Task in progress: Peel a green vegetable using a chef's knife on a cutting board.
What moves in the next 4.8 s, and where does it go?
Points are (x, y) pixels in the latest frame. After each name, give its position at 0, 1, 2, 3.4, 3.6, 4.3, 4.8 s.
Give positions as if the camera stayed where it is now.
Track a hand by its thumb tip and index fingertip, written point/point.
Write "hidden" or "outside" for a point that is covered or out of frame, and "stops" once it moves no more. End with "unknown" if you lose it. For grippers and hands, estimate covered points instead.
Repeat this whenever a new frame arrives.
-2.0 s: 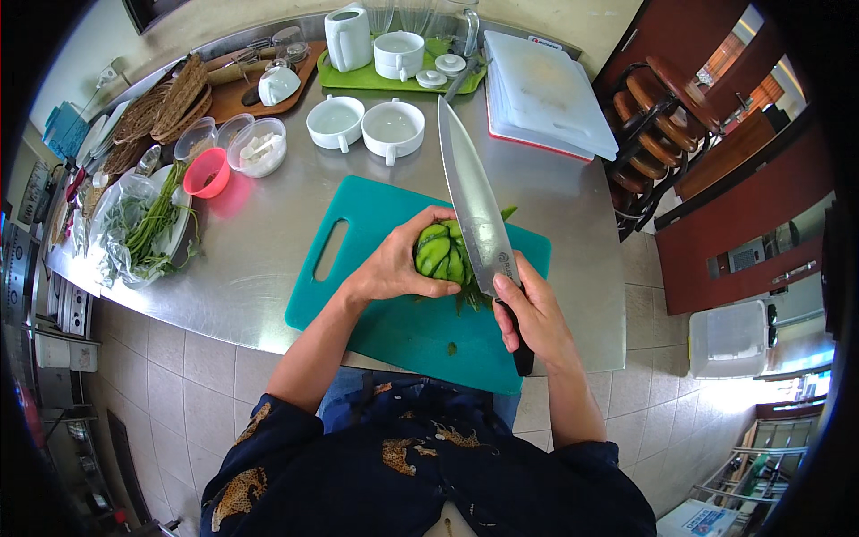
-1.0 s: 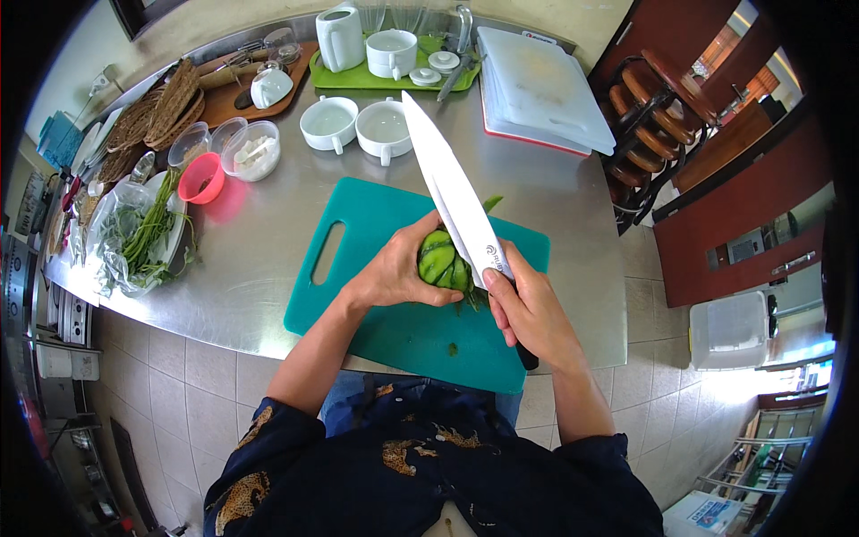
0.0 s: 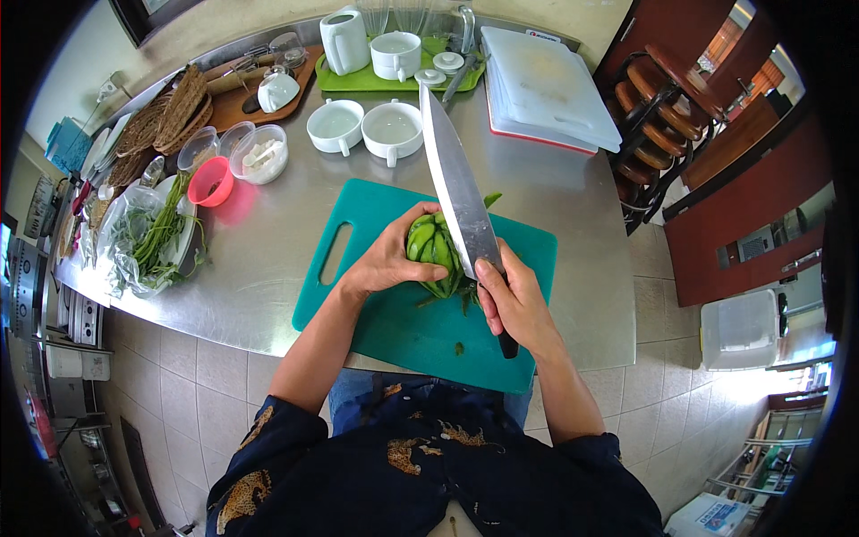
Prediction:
green ridged chayote: (434, 250) (431, 250) (421, 249) (417, 238) (417, 238) (412, 224) (398, 208)
chef's knife with black handle: (464, 215) (458, 210) (444, 205) (443, 203) (442, 204) (444, 196) (387, 236)
left hand: (446, 273)/(448, 216) (447, 264)/(443, 212) (418, 237)/(435, 204) (403, 209)/(428, 203) (401, 210)/(427, 202) (393, 206)/(415, 196) (361, 197)/(403, 181)
right hand: (478, 262)/(466, 241) (468, 251)/(458, 228) (462, 256)/(451, 234) (460, 252)/(453, 222) (457, 254)/(451, 219) (460, 259)/(454, 224) (454, 284)/(441, 225)

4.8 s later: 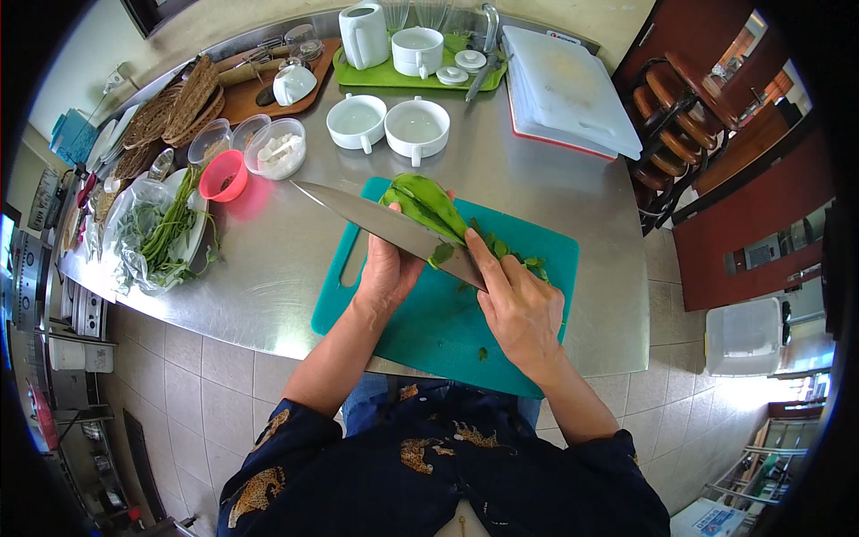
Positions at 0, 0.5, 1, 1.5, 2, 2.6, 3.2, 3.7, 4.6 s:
green ridged chayote: (424, 209) (425, 211) (424, 212) (423, 212) (426, 223) (427, 222) (425, 219) (437, 231) (434, 234)
chef's knife with black handle: (413, 239) (416, 234) (419, 231) (421, 223) (419, 209) (455, 212) (538, 198) (492, 214) (479, 227)
left hand: (387, 198)/(428, 182) (375, 211)/(425, 182) (394, 206)/(423, 188) (394, 208)/(421, 187) (420, 218)/(414, 192) (422, 220)/(401, 195) (393, 211)/(424, 186) (403, 213)/(429, 190) (396, 209)/(433, 194)
right hand: (478, 288)/(471, 230) (480, 291)/(474, 232) (478, 286)/(472, 231) (476, 280)/(471, 227) (477, 268)/(463, 214) (470, 257)/(466, 211) (517, 254)/(515, 220) (500, 283)/(491, 254) (496, 295)/(485, 262)

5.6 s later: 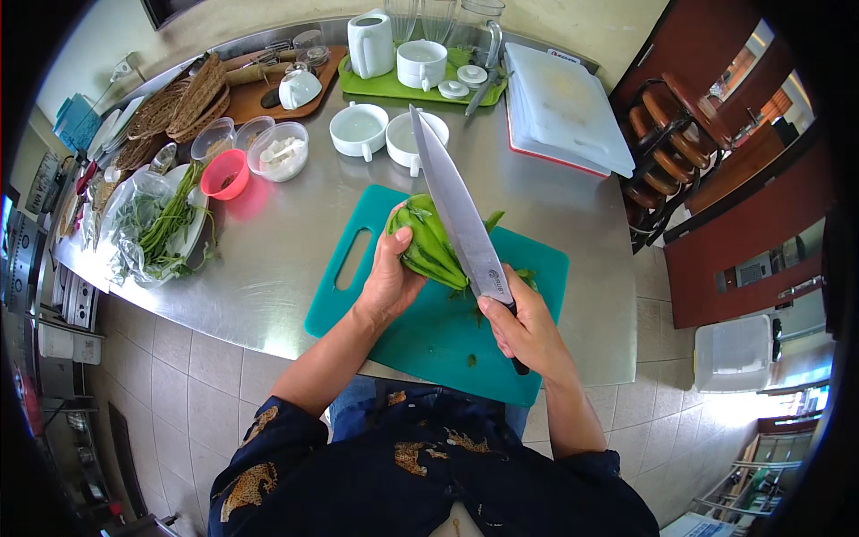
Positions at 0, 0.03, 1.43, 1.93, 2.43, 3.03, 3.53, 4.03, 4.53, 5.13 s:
chef's knife with black handle: (468, 235) (468, 235) (465, 235) (461, 237) (465, 245) (462, 241) (464, 227) (468, 233) (485, 216) (492, 201)
left hand: (402, 224)/(427, 206) (406, 227)/(424, 205) (402, 215)/(440, 202) (410, 224)/(425, 198) (398, 213)/(434, 201) (400, 216)/(434, 204) (416, 222)/(432, 206) (418, 223)/(426, 202) (418, 219)/(416, 195) (404, 212)/(408, 195)
right hand: (481, 300)/(476, 263) (481, 300)/(476, 263) (480, 296)/(476, 260) (479, 299)/(474, 257) (484, 303)/(481, 258) (475, 299)/(473, 258) (475, 285)/(469, 243) (475, 289)/(467, 246) (476, 277)/(477, 259) (486, 261)/(493, 260)

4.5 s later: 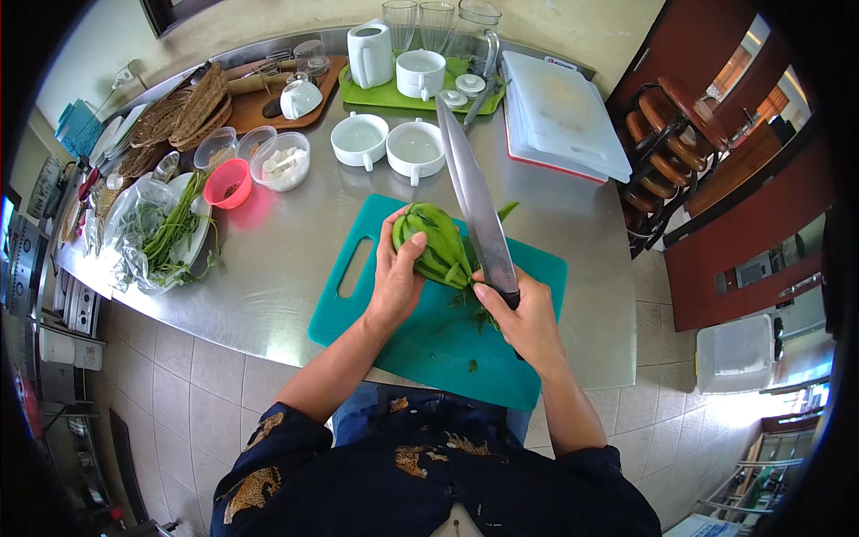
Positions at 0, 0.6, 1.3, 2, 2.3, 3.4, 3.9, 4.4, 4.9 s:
green ridged chayote: (434, 244) (426, 241) (442, 247) (441, 257) (441, 255) (445, 262) stops
chef's knife with black handle: (486, 228) (492, 214) (427, 257) (471, 264) (452, 262) (440, 264) (477, 286) (478, 252) (477, 257)
left hand: (420, 232)/(418, 208) (406, 226)/(410, 208) (451, 267)/(429, 216) (456, 273)/(429, 216) (458, 281)/(432, 219) (459, 293)/(437, 229) (459, 293)/(435, 226) (456, 296)/(442, 229) (458, 299)/(444, 231)
right hand: (478, 289)/(478, 272) (487, 273)/(494, 272) (491, 304)/(481, 248) (484, 293)/(476, 247) (494, 300)/(484, 254) (495, 316)/(487, 267) (484, 311)/(485, 258) (497, 296)/(486, 271) (500, 299)/(489, 274)

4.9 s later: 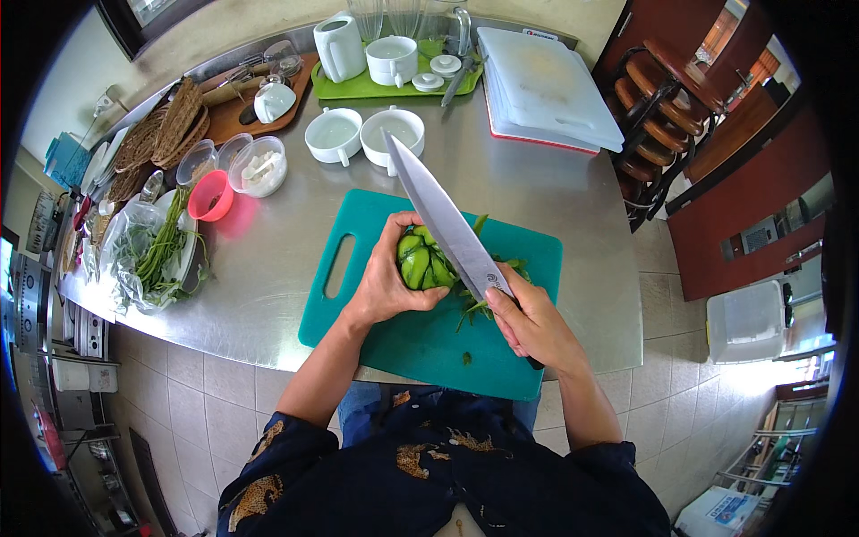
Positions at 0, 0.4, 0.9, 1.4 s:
left hand: (445, 290)/(424, 221) (445, 291)/(426, 222) (448, 288)/(426, 219) (433, 274)/(420, 210)
right hand: (488, 289)/(476, 261) (481, 291)/(474, 255) (481, 280)/(466, 247) (481, 278)/(477, 241)

